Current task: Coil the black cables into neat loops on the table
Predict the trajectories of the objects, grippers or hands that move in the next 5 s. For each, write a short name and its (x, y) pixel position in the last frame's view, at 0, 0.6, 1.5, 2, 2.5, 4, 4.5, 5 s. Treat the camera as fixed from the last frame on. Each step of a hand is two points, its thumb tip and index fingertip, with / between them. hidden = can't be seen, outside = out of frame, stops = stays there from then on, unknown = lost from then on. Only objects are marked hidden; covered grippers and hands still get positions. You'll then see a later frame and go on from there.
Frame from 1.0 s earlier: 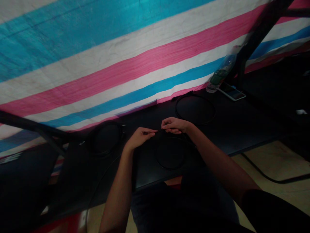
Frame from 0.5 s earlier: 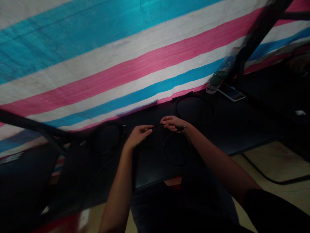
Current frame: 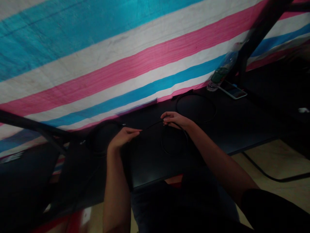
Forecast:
black cable: (173, 138) (168, 138) (165, 142) (162, 138) (160, 132) (181, 97) (164, 90) (169, 128)
right hand: (163, 122)/(161, 118) (163, 121)/(164, 121) (169, 130)/(166, 131) (163, 131)/(160, 131) (166, 126)/(163, 126) (227, 65)/(226, 66) (192, 122)/(192, 122) (159, 154)/(155, 147)

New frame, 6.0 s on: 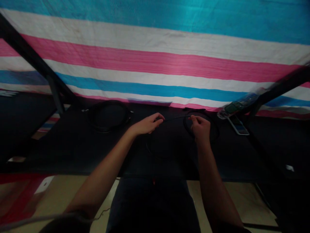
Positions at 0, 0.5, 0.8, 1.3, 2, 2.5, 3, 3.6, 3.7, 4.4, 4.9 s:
black cable: (165, 137) (157, 153) (162, 142) (162, 151) (157, 149) (165, 132) (161, 148) (166, 139) (164, 142) (171, 135) (172, 133)
left hand: (163, 121)/(164, 121) (164, 114)/(161, 113) (161, 124)/(159, 125) (162, 124)/(159, 128) (156, 123)/(155, 127) (154, 119)/(154, 121) (158, 124)/(158, 126) (157, 121)/(159, 122) (157, 121)/(158, 122) (156, 120)/(158, 118) (155, 119)/(156, 116)
right hand: (190, 116)/(187, 120) (158, 130)/(157, 128) (170, 120)/(170, 122) (161, 126)/(158, 128) (161, 124)/(158, 124) (177, 117)/(175, 118) (160, 124)/(157, 121) (171, 120)/(170, 116) (164, 122)/(164, 117) (186, 116)/(183, 116) (150, 147)/(157, 147)

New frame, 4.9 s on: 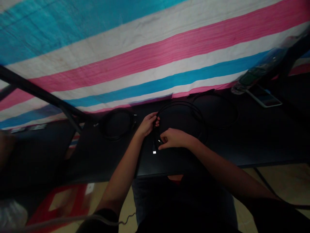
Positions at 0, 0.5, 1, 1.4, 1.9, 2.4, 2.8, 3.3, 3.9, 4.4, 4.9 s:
black cable: (179, 126) (183, 129) (173, 137) (170, 152) (168, 151) (169, 146) (168, 144) (162, 146) (152, 157) (164, 129) (159, 132)
left hand: (159, 117)/(159, 113) (161, 114)/(167, 114) (162, 117)/(162, 113) (164, 118)/(164, 115) (165, 123)/(163, 114) (161, 120)/(162, 124) (159, 119)/(159, 122) (151, 121)/(154, 118) (142, 129)/(144, 127) (144, 120)/(145, 113) (144, 120)/(142, 116)
right hand: (160, 146)/(167, 144) (162, 119)/(166, 123) (172, 114)/(169, 109) (166, 125)/(163, 127) (165, 124)/(160, 120) (170, 118)/(171, 117) (169, 116)/(167, 118) (164, 119)/(161, 116) (155, 131)/(149, 124) (174, 109)/(173, 112) (169, 116)/(166, 118)

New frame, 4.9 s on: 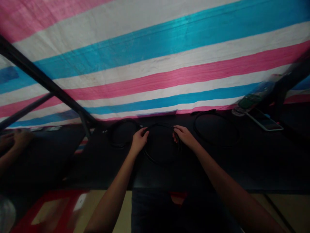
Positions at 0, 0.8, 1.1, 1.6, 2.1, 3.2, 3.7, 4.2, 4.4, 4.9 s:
black cable: (163, 144) (121, 133) (124, 133) stops
black cable: (217, 129) (217, 129) (217, 129) (200, 141) (180, 155) (181, 151) (186, 155) (199, 149) stops
left hand: (149, 132)/(148, 128) (116, 124)/(116, 122) (116, 122)/(113, 120) (171, 133)/(172, 131) (167, 134)/(169, 132) (162, 127)/(163, 125) (166, 138)/(167, 139) (160, 144)/(165, 142) (160, 142)/(163, 141) (163, 146)/(168, 143)
right hand: (173, 130)/(170, 131) (135, 128)/(134, 125) (161, 122)/(161, 121) (180, 149)/(177, 147) (186, 124)/(185, 120) (185, 127)/(184, 127) (187, 132)/(186, 134) (201, 136)/(199, 137) (200, 132)/(198, 133) (198, 133)/(197, 133)

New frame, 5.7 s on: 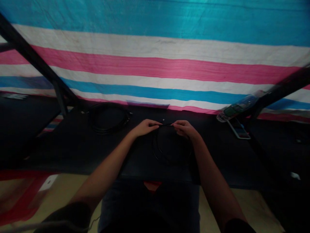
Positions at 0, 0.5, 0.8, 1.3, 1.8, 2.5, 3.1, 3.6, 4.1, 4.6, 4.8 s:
black cable: (172, 144) (180, 135) (179, 145) (179, 140) (172, 154) (168, 154) (170, 147) (161, 148) (166, 143) (174, 148) (174, 151)
left hand: (160, 129)/(164, 125) (150, 134)/(152, 132) (160, 140)/(164, 136) (144, 133)/(149, 132) (154, 151)/(156, 151) (159, 138)/(160, 137) (156, 127)/(159, 119) (160, 129)/(162, 119) (159, 129)/(162, 128) (148, 127)/(151, 125) (158, 134)/(159, 133)
right hand: (172, 126)/(171, 127) (187, 124)/(187, 125) (176, 139)/(176, 139) (184, 127)/(183, 127) (170, 147)/(171, 147) (169, 136)/(170, 136) (175, 124)/(174, 121) (172, 123)/(171, 121) (170, 127)/(172, 127) (179, 126)/(178, 124) (174, 132)/(172, 132)

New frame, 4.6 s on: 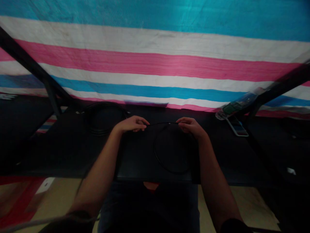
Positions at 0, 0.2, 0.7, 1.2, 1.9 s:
black cable: (173, 148) (173, 151) (172, 146) (168, 152) (169, 150)
left hand: (147, 127)/(150, 125) (157, 133)/(158, 133) (149, 130)/(150, 128) (146, 133)/(144, 134) (142, 133)/(145, 132)
right hand: (179, 125)/(177, 123) (174, 131)/(171, 131) (177, 128)/(177, 127) (175, 133)/(170, 131) (177, 130)/(174, 128)

